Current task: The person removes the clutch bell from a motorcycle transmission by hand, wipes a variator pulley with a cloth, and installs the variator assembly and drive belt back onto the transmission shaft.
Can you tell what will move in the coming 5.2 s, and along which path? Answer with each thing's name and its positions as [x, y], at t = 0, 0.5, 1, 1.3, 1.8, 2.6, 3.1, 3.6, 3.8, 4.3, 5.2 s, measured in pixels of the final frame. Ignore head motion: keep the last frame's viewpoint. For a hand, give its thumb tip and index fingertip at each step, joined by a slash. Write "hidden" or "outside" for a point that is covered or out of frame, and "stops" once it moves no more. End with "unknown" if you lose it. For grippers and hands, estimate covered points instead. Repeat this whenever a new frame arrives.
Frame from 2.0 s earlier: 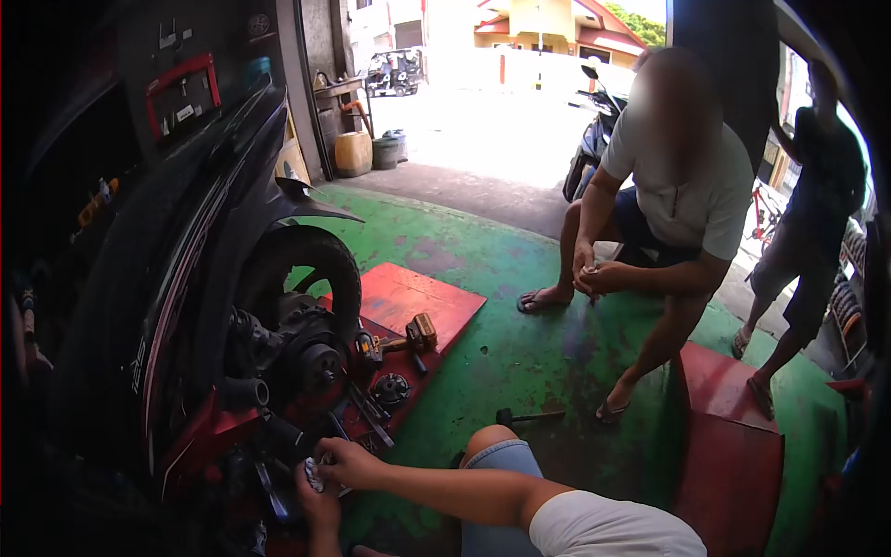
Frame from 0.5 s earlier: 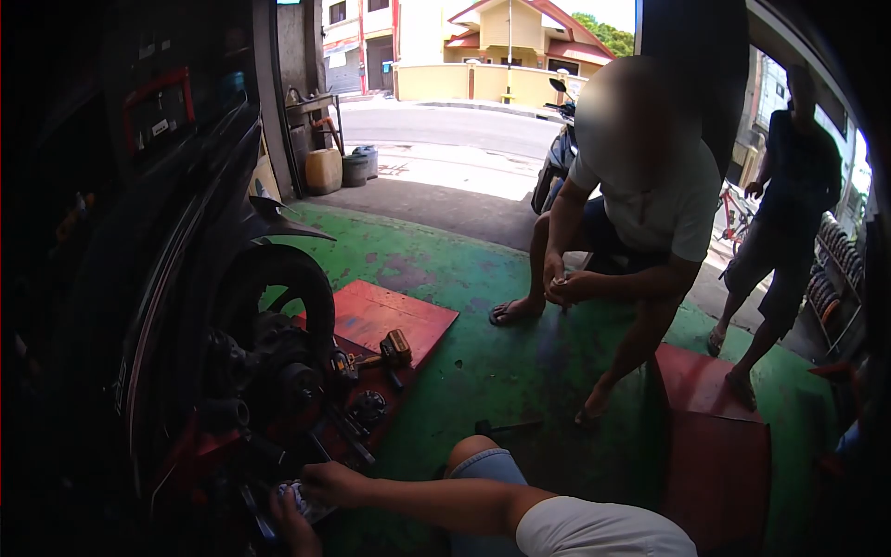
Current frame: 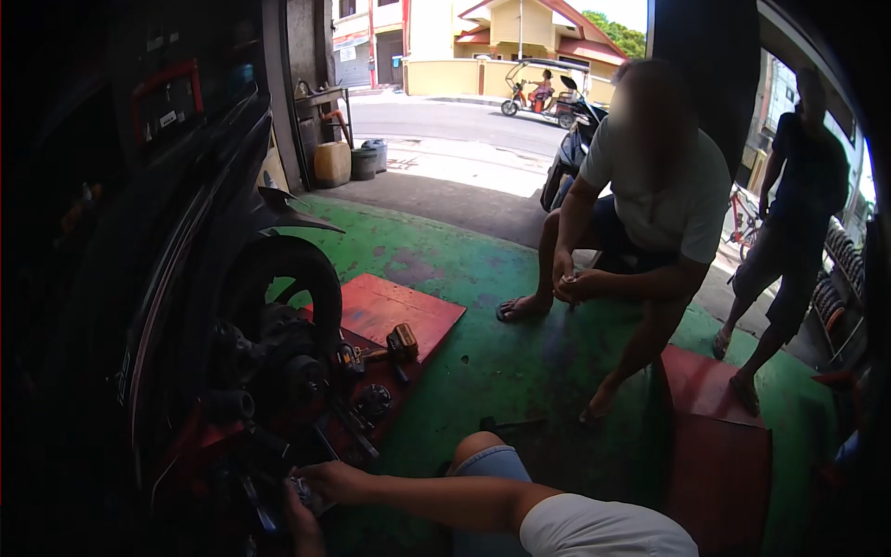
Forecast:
white cloth rag: [306, 492] [316, 497] [304, 486] [304, 479] [356, 476] [367, 477] [330, 467] [325, 481] [331, 478] [325, 480] [335, 483]
left hand: [285, 481]/[293, 470] [296, 481]/[304, 477] [265, 481]/[273, 474] [270, 483]/[276, 478] [338, 484]/[330, 482] [348, 483]/[341, 483] [314, 472]/[307, 475] [293, 478]/[290, 472] [310, 482]/[314, 474] [313, 480]/[306, 483] [312, 483]/[310, 471]
right hand: [310, 487]/[296, 476] [311, 485]/[308, 479] [328, 411]/[296, 442] [330, 416]/[295, 449] [340, 429]/[322, 445] [364, 406]/[332, 422] [334, 442]/[305, 459] [322, 502]/[311, 484] [334, 488]/[316, 476] [325, 476]/[321, 473] [329, 489]/[308, 474]

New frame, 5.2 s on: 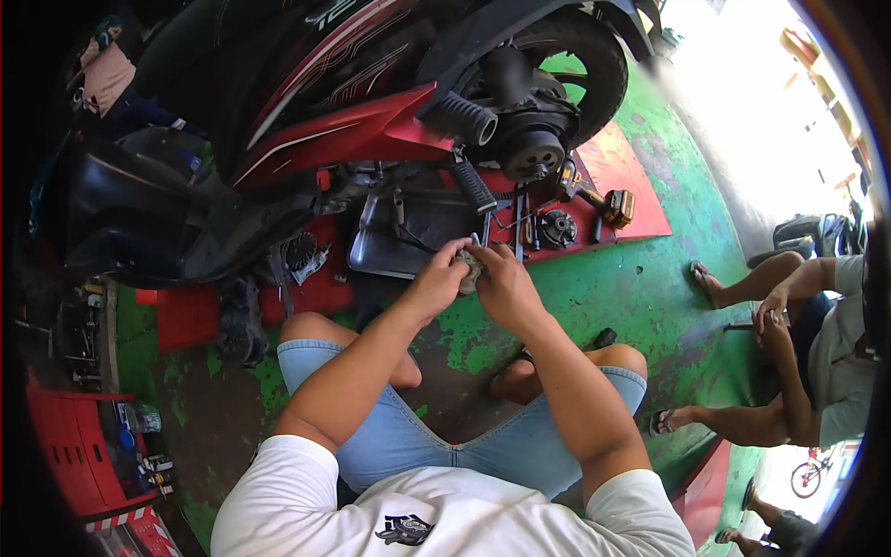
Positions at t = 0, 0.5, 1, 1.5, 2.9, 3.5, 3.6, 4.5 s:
white cloth rag: [468, 270] [434, 289] [373, 283] [316, 276] stops
left hand: [470, 259]/[473, 244] [429, 289]/[423, 279] [328, 280]/[321, 271] [475, 240]/[465, 239] [478, 153]/[483, 143] [478, 142]/[485, 134] [475, 145]/[481, 138] [477, 145]/[480, 141]
right hand: [483, 279]/[475, 247] [467, 283]/[471, 256] [472, 278]/[482, 253] [513, 241]/[518, 228] [576, 137]/[555, 137] [574, 140]/[551, 141] [572, 142]/[548, 143] [558, 139]/[544, 135]

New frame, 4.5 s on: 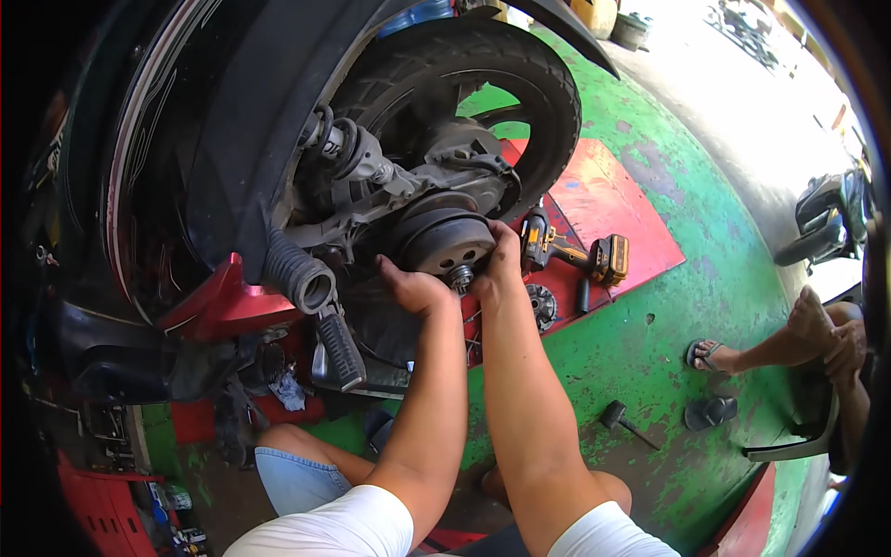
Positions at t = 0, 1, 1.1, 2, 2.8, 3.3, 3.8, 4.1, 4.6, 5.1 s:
white cloth rag: [287, 389] [287, 389] [287, 389] [287, 389] [287, 389] [289, 383] [260, 405] [214, 413] [417, 451] [451, 442]
black drive belt: [380, 358] [442, 301] [437, 302] [429, 285] [434, 261] [434, 261] [434, 261] [434, 261] hidden hidden
left hand: [377, 258]/[392, 242] [407, 301]/[400, 296] [382, 306]/[378, 306] [373, 339]/[356, 322] [267, 463]/[268, 455] [312, 402]/[305, 389] [254, 421]/[256, 413] [183, 441]/[183, 420] [390, 456]/[393, 407] [434, 433]/[475, 427]
right hand: [487, 216]/[466, 217] [589, 248]/[593, 246] [588, 261]/[593, 258] [562, 338]/[563, 327] [522, 365]/[527, 356] [498, 372]/[508, 368] [446, 383]/[470, 370] [383, 444]/[408, 408] [419, 492]/[421, 440] [464, 451]/[465, 421]

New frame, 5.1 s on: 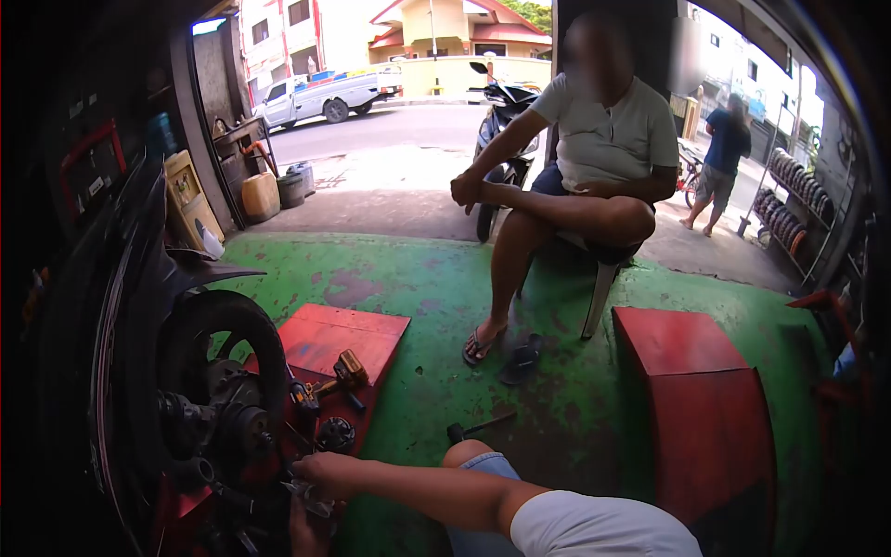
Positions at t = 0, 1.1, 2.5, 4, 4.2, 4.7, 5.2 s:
right hand: [317, 494]/[304, 481] [318, 491]/[312, 487] [316, 504]/[298, 483] [328, 511]/[306, 481] [328, 505]/[308, 481] stops

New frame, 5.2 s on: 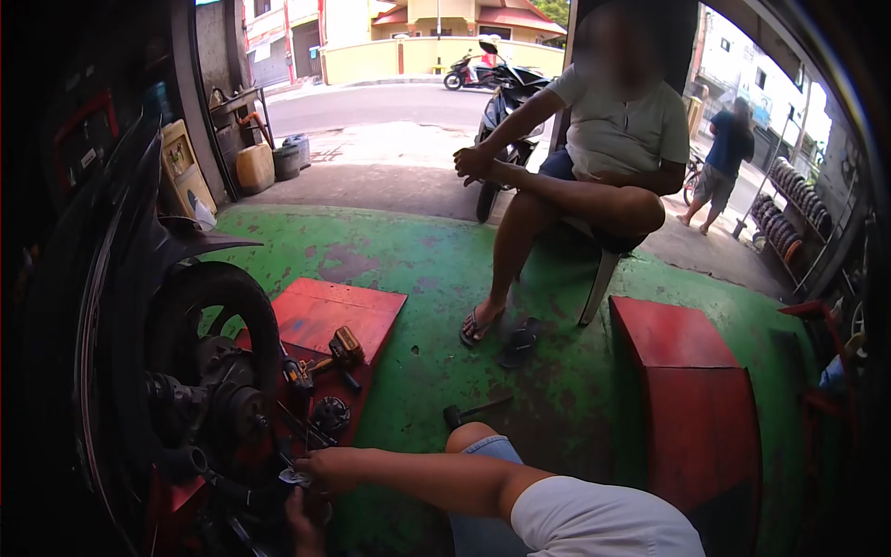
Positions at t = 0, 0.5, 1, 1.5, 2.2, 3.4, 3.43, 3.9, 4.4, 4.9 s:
white cloth rag: [295, 478] [295, 478] [292, 483] [292, 471] [289, 457] [321, 382] [322, 381] [326, 376] stops
left hand: [293, 489]/[308, 479] [293, 489]/[306, 479] [295, 491]/[306, 476] [323, 494]/[311, 473] [338, 500]/[308, 466] [148, 509]/[140, 485] [140, 504]/[132, 480] [257, 448]/[251, 443] [269, 454]/[261, 451] [270, 451]/[261, 450]
right hand: [322, 494]/[302, 469] [321, 495]/[301, 469] [311, 495]/[289, 465] [315, 484]/[293, 459] [305, 466]/[287, 440] [314, 380]/[317, 370] [315, 380]/[318, 369] [319, 369]/[324, 358] [318, 378]/[323, 361] [321, 376]/[326, 368]

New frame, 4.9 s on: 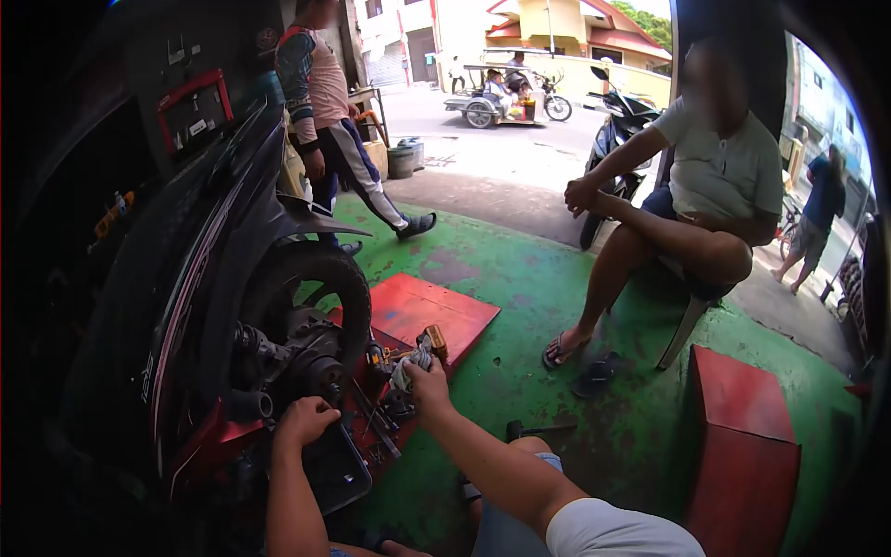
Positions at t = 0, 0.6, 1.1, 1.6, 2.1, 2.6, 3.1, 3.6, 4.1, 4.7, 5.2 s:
right hand: [404, 361]/[410, 355] [407, 361]/[412, 356] [408, 361]/[413, 355] [409, 361]/[415, 355] [401, 362]/[402, 360] [396, 365]/[393, 372] stops

